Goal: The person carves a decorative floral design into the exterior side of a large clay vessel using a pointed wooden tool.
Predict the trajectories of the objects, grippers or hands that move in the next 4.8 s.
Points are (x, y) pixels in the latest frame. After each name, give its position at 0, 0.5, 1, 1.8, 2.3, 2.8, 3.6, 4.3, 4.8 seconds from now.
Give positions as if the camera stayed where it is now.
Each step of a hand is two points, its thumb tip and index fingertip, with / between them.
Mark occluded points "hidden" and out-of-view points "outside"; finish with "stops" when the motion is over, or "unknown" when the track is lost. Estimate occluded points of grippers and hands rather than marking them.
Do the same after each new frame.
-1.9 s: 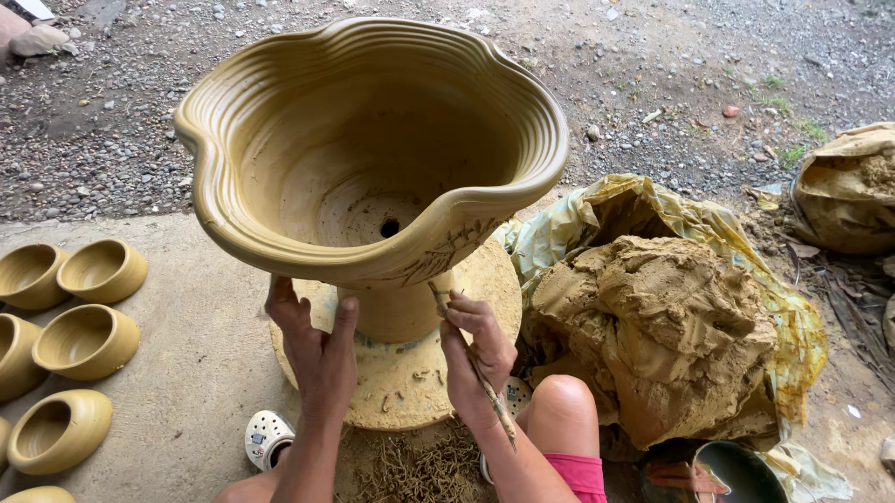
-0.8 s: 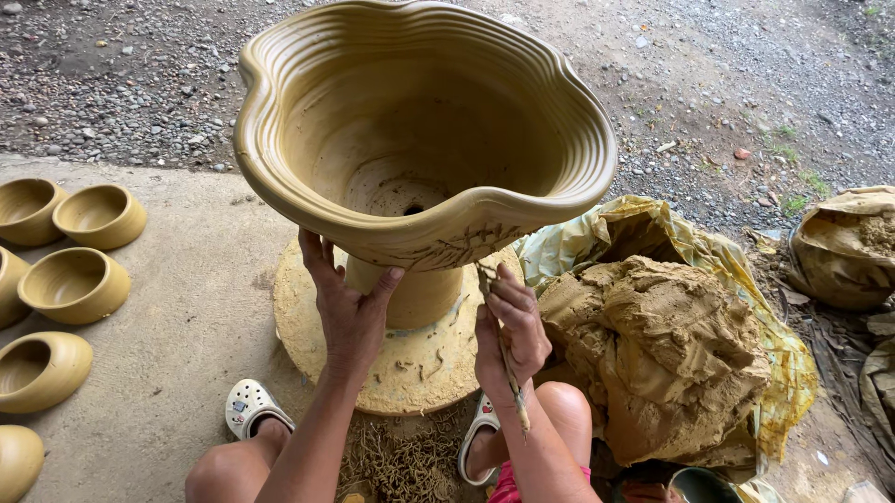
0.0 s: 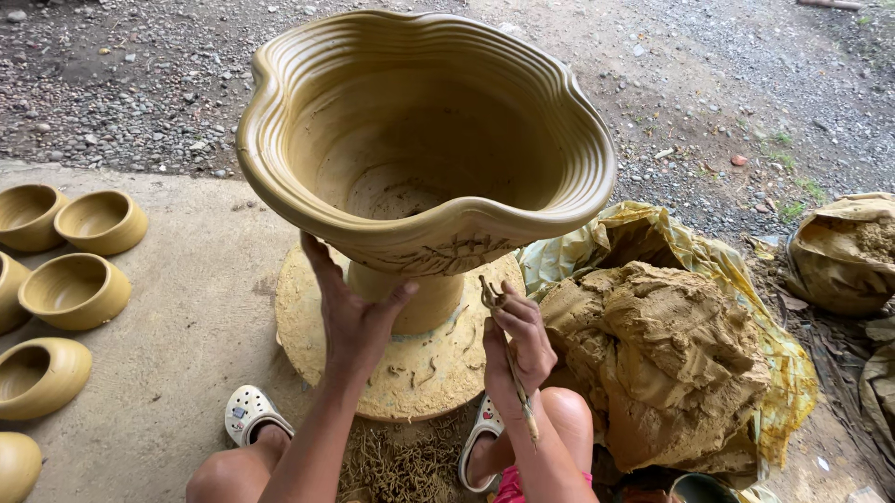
pointed wooden carving tool: (510, 361) (508, 348) (516, 346) (526, 348) (543, 342) (547, 343) (500, 421) (565, 396) (573, 351)
left hand: (415, 277)/(298, 222) (415, 277)/(300, 220) (412, 278)/(297, 215) (421, 269)/(305, 224) (413, 268)/(301, 219) (408, 265)/(295, 211) (426, 387)/(429, 399) (435, 289)/(331, 243) (420, 268)/(307, 241)
right hand: (489, 308)/(495, 307) (489, 301)/(494, 302) (494, 301)/(500, 301) (503, 304)/(509, 299) (520, 287)/(520, 285) (526, 291)/(529, 291) (460, 413)/(459, 404) (521, 368)/(520, 358) (541, 311)/(550, 303)

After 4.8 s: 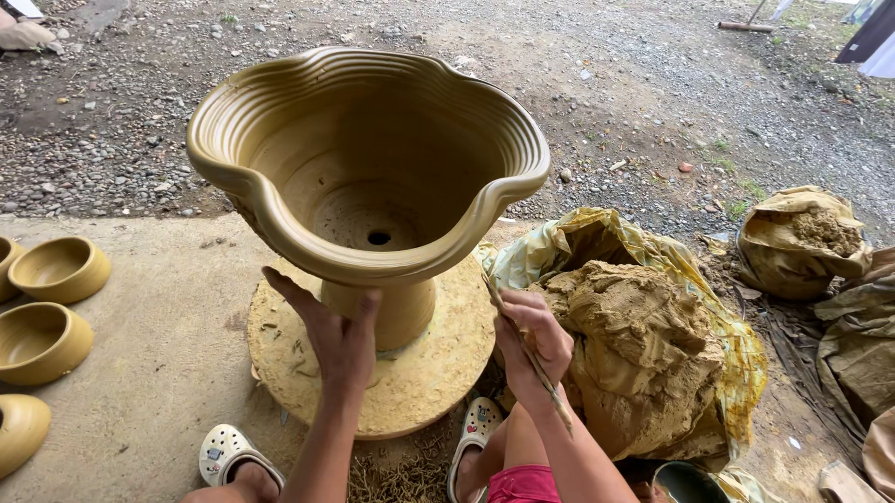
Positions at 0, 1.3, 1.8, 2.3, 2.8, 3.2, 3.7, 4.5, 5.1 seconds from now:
pointed wooden carving tool: (529, 352) (464, 337) (466, 332) (500, 327) (521, 305) (488, 396) (498, 343) (499, 318) (461, 406)
left hand: (379, 284)/(268, 266) (385, 281)/(277, 241) (373, 289)/(356, 256) (368, 288)/(285, 235) (366, 287)/(275, 235) (379, 354)/(329, 311) (382, 349)/(376, 352) (361, 284)/(264, 251) (388, 348)/(389, 335)
right hand: (497, 317)/(504, 309) (431, 295)/(436, 293) (435, 294)/(435, 291) (462, 291)/(462, 289) (490, 279)/(487, 276) (440, 354)/(444, 356) (455, 312)/(454, 305) (461, 282)/(460, 274) (422, 358)/(420, 360)

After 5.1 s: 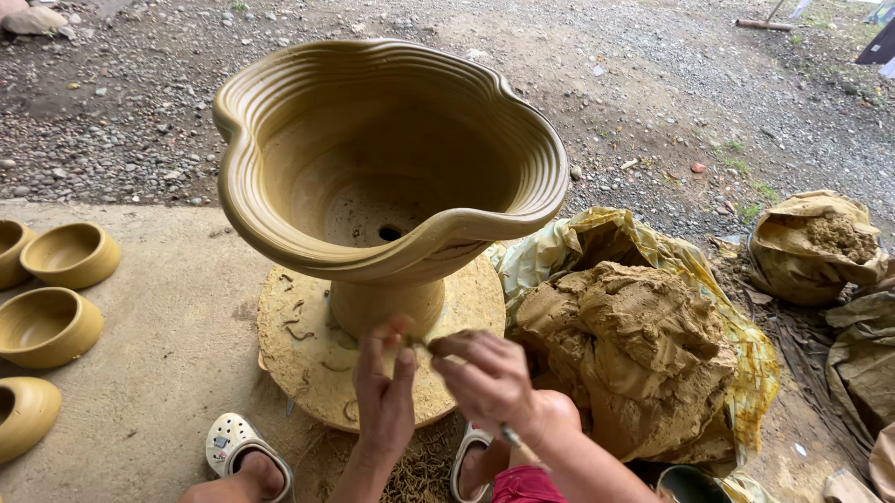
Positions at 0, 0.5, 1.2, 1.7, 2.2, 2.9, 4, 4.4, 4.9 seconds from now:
pointed wooden carving tool: (478, 402) (502, 336) (493, 339) (486, 339) (474, 340) (485, 352) (448, 347) (461, 355) (468, 341)
left hand: (404, 343)/(405, 330) (383, 310)/(296, 285) (381, 280)/(279, 237) (380, 283)/(278, 242) (382, 281)/(282, 245) (377, 318)/(308, 295) (376, 281)/(297, 239) (369, 282)/(317, 238) (383, 285)/(313, 243)
right hand: (440, 354)/(437, 355) (488, 296)/(494, 291) (476, 293)/(486, 295) (464, 288)/(473, 289) (452, 294)/(460, 294) (465, 310)/(472, 308) (433, 306)/(441, 311) (445, 310)/(447, 310) (451, 302)/(460, 305)

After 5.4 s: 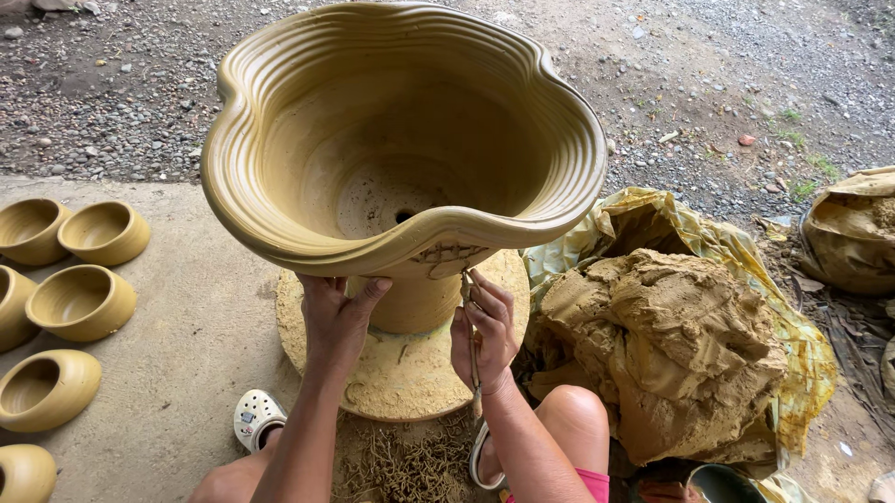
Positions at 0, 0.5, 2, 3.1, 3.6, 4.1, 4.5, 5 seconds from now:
pointed wooden carving tool: (471, 349) (488, 352) (479, 348) (499, 357) (549, 339) (517, 417) (526, 388) (482, 356)
left hand: (388, 281)/(319, 231) (400, 289)/(315, 237) (380, 278)/(298, 223) (373, 279)/(292, 224) (372, 278)/(289, 221) (383, 321)/(364, 284) (404, 362)/(416, 372) (366, 290)/(257, 248)
right hand: (459, 305)/(468, 307) (471, 313)/(479, 316) (459, 310)/(465, 314) (471, 309)/(475, 308) (508, 290)/(512, 294) (473, 366)/(472, 372) (469, 351)/(465, 360) (464, 311)/(472, 307)

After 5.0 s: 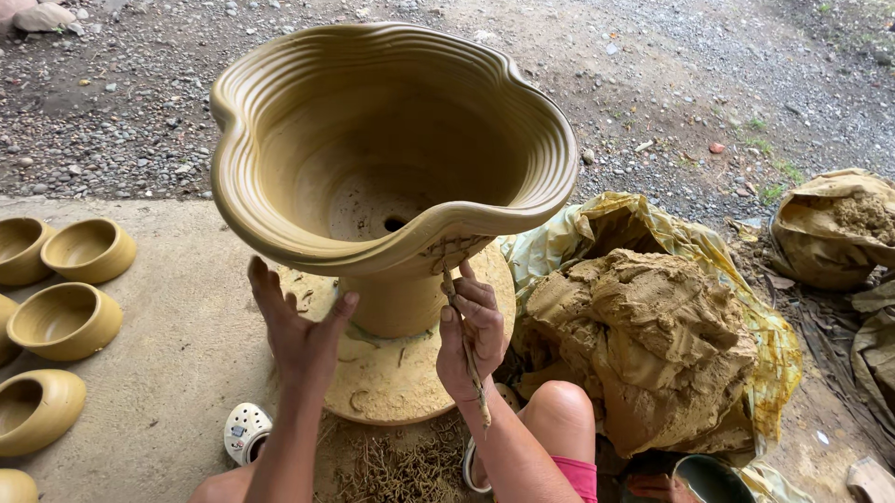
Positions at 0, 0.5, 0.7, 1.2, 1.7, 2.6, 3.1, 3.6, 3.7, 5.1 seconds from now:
pointed wooden carving tool: (467, 349) (459, 342) (456, 341) (444, 363) (501, 326) (507, 339) (485, 342) (501, 349) (512, 338) (496, 335)
round pottery turntable: (392, 320) (396, 315) (397, 313) (403, 313) (408, 310) (408, 310) (408, 310) (408, 310) (408, 310) (402, 313)
left hand: (356, 292)/(249, 255) (372, 277)/(326, 233) (384, 277)/(334, 235) (405, 271)/(337, 239) (414, 274)/(377, 243) (420, 270)/(301, 247) (429, 268)/(306, 245) (425, 268)/(300, 242) (423, 271)/(300, 243) (398, 278)/(297, 238)
right hand: (450, 307)/(456, 303) (448, 296)/(455, 300) (447, 299)/(455, 305) (425, 317)/(425, 315) (484, 282)/(496, 277) (485, 297)/(490, 299) (474, 282)/(477, 289) (477, 298)/(481, 302) (492, 290)/(499, 290) (473, 288)/(481, 291)

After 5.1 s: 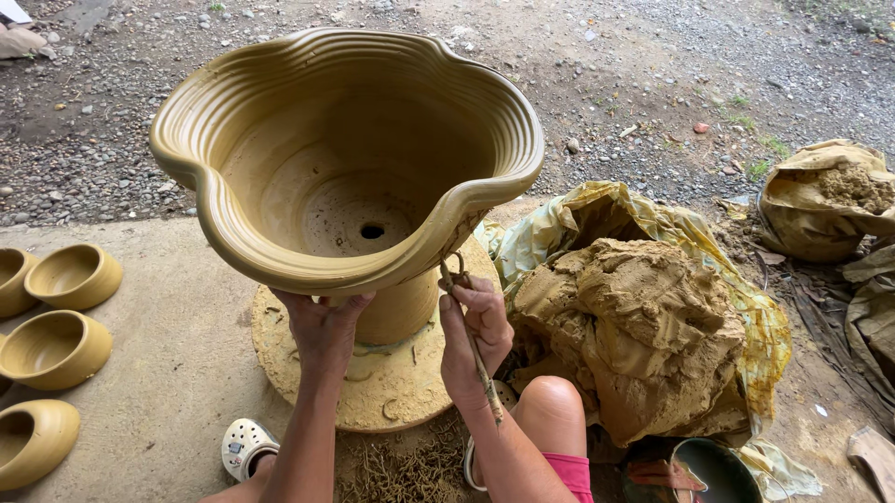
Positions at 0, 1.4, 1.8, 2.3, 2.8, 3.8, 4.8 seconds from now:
pointed wooden carving tool: (471, 344) (470, 352) (470, 353) (476, 348) (481, 343) (481, 357) (471, 412)
round pottery turntable: (378, 327) (367, 334) (367, 335) (363, 336) (366, 336) (363, 338) (362, 329)
left hand: (371, 291)/(267, 257) (347, 294)/(265, 256) (338, 294)/(269, 251) (357, 302)/(264, 262) (349, 297)/(275, 258) (360, 302)/(258, 263) (406, 381)/(401, 358)
right hand: (446, 297)/(454, 300) (444, 307)/(451, 306) (444, 308)/(449, 306) (451, 310)/(458, 307) (454, 303)/(458, 299) (455, 310)/(454, 310) (428, 386)/(430, 383)

